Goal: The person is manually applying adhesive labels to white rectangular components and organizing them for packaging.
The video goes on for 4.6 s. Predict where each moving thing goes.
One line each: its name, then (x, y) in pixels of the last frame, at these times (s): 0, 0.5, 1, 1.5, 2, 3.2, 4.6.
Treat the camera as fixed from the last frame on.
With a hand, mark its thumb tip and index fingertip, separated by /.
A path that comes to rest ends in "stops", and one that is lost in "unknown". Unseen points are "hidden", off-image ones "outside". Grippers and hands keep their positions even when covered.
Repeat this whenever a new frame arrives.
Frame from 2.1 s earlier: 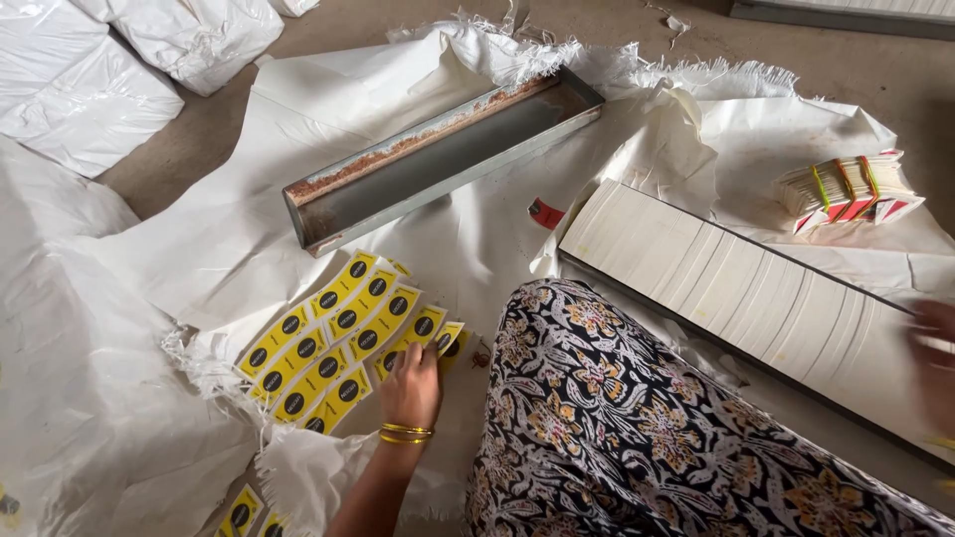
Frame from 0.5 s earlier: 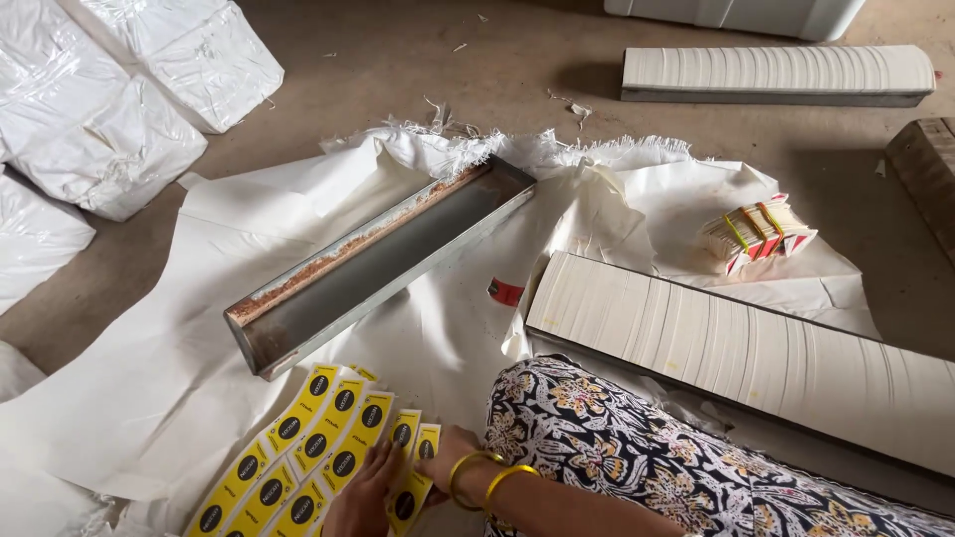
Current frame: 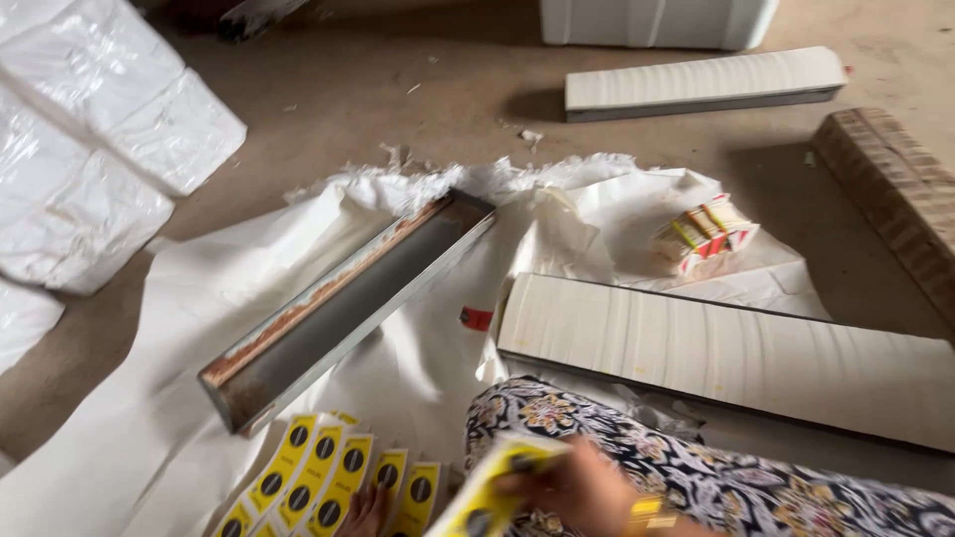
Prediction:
small stack of yellow and black labels: (492, 489) outside outside outside outside (914, 386) (862, 402)
right hand: (514, 493)/(536, 490) outside outside outside outside (932, 365)/(931, 362) (868, 379)/(875, 370)

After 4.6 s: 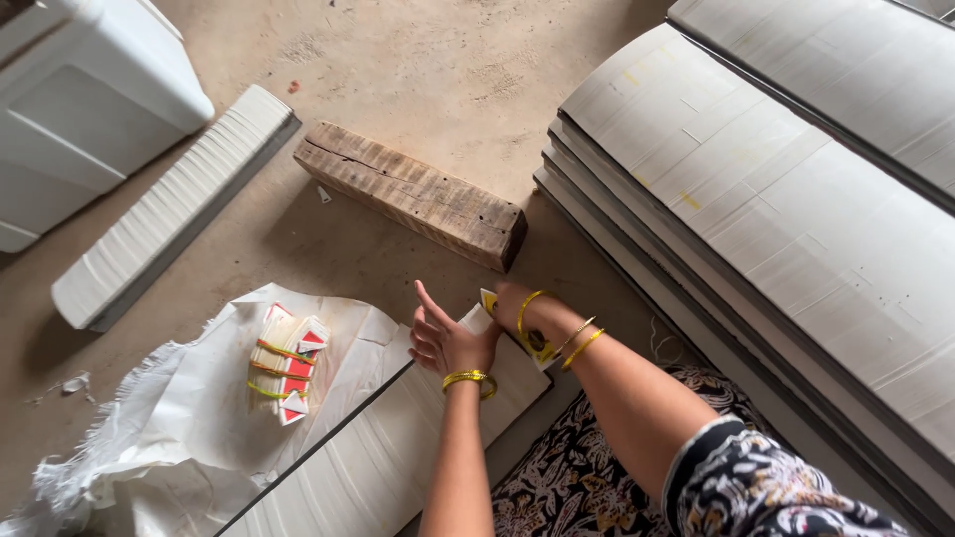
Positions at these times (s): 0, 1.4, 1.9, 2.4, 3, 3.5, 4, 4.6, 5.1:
left hand: (509, 319)/(414, 284) (522, 334)/(423, 301) (529, 334)/(427, 304) (520, 335)/(422, 302) (505, 322)/(413, 287) (497, 320)/(405, 292) (504, 330)/(404, 298) (504, 337)/(406, 302) (505, 337)/(412, 302)
right hand: (501, 314)/(501, 297) (555, 342)/(564, 337) (544, 331)/(544, 324) (530, 338)/(524, 327) (486, 304)/(493, 297) (483, 305)/(489, 302) (502, 313)/(511, 307) (528, 348)/(535, 341) (530, 349)/(535, 340)

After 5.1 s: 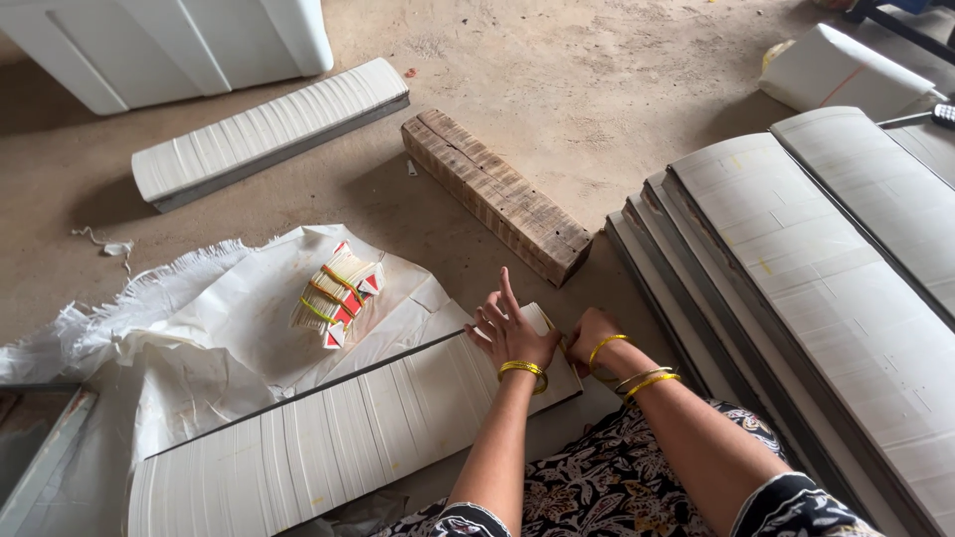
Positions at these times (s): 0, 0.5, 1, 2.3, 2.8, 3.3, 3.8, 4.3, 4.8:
rubber-banded bundle of red and white cards: (340, 295) (340, 295) (340, 295) (510, 248) (591, 377) (548, 310) (571, 350) (445, 276) (372, 296)
left hand: (561, 334)/(498, 270) (563, 332)/(502, 268) (543, 353)/(497, 286) (536, 266)/(508, 196) (595, 381)/(623, 357) (577, 303)/(570, 278) (600, 368)/(605, 318) (481, 280)/(467, 229) (508, 304)/(512, 305)
right hand: (572, 358)/(578, 352) (585, 384)/(594, 370) (580, 363)/(581, 363) (603, 252)/(611, 268) (656, 225)/(654, 244) (640, 232)/(642, 251) (637, 231)/(641, 247) (578, 275)/(581, 280) (520, 331)/(540, 329)

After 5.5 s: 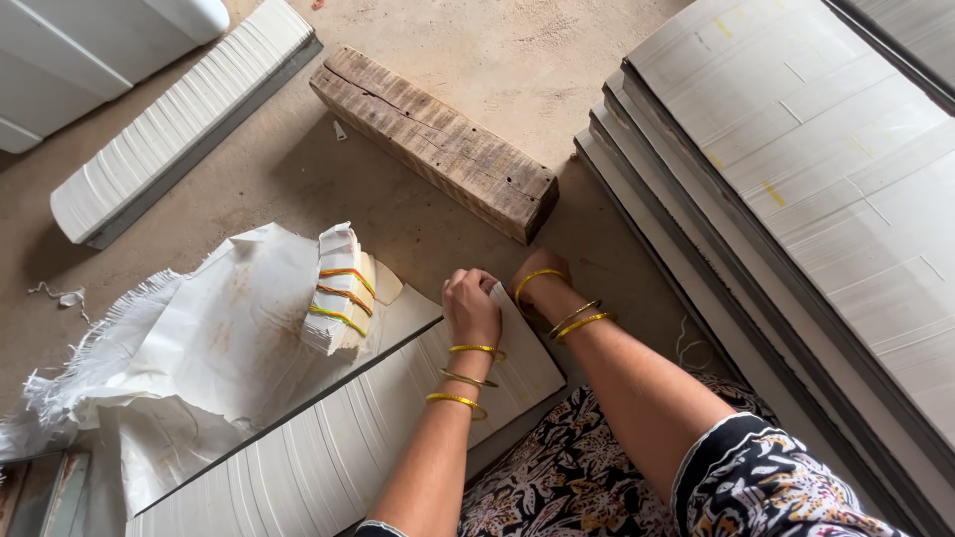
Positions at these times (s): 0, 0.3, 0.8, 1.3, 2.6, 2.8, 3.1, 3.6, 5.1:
rubber-banded bundle of red and white cards: (340, 291) (340, 291) (340, 291) (340, 291) (340, 291) (340, 291) (340, 291) (340, 291) outside
left hand: (485, 283)/(491, 283) (499, 286)/(493, 282) (522, 306)/(492, 269) (494, 279)/(496, 283) (531, 325)/(481, 276) (502, 355)/(450, 309) outside outside outside
right hand: (508, 295)/(531, 291) (514, 296)/(537, 292) (512, 294)/(535, 290) (508, 295)/(524, 302) (516, 319)/(537, 315) (534, 320)/(548, 320) (550, 285)/(547, 283) (571, 293)/(577, 290) unknown

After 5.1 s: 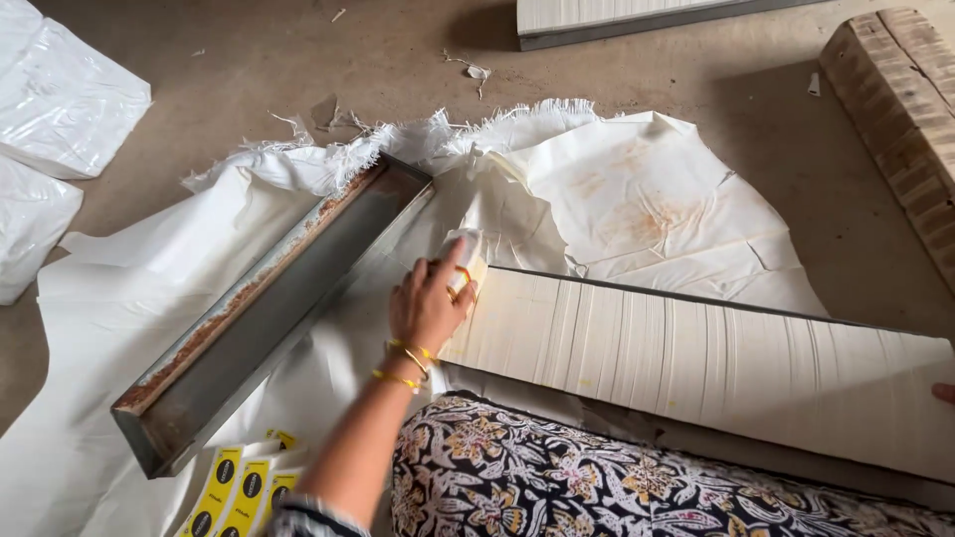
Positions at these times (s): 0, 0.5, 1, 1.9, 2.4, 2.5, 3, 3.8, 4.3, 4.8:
rubber-banded bundle of red and white cards: (461, 279) (459, 281) (487, 260) (531, 284) (577, 325) (568, 320) (620, 305) (715, 339) (835, 321) outside
left hand: (467, 285)/(455, 236) (469, 295)/(462, 243) (494, 265)/(483, 204) (547, 299)/(521, 237) (589, 343)/(578, 286) (582, 336)/(571, 278) (638, 321)/(632, 250) (717, 372)/(728, 301) (824, 364)/(868, 279) outside

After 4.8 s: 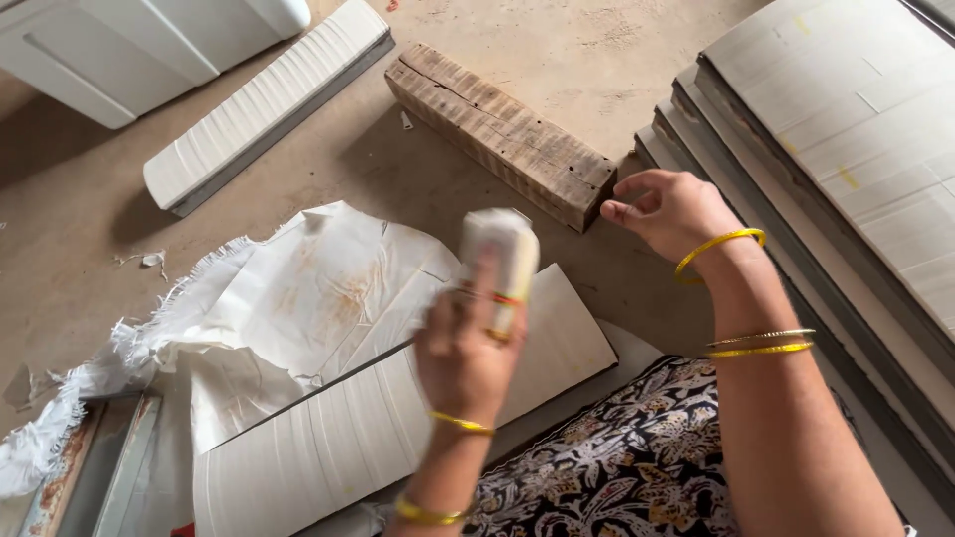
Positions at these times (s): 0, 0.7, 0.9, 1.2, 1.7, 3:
rubber-banded bundle of red and white cards: (497, 276) (553, 293) (608, 340) (414, 243) (381, 295) (381, 295)
left hand: (518, 305)/(487, 247) (568, 326)/(559, 254) (594, 357)/(626, 312) (435, 256)/(395, 198) (576, 300)/(536, 238) (365, 451)/(360, 431)
right hand: (603, 212)/(623, 196) (633, 187)/(643, 179) (646, 171)/(653, 165) (631, 185)/(647, 177) (584, 211)/(603, 210) (509, 312)/(518, 311)

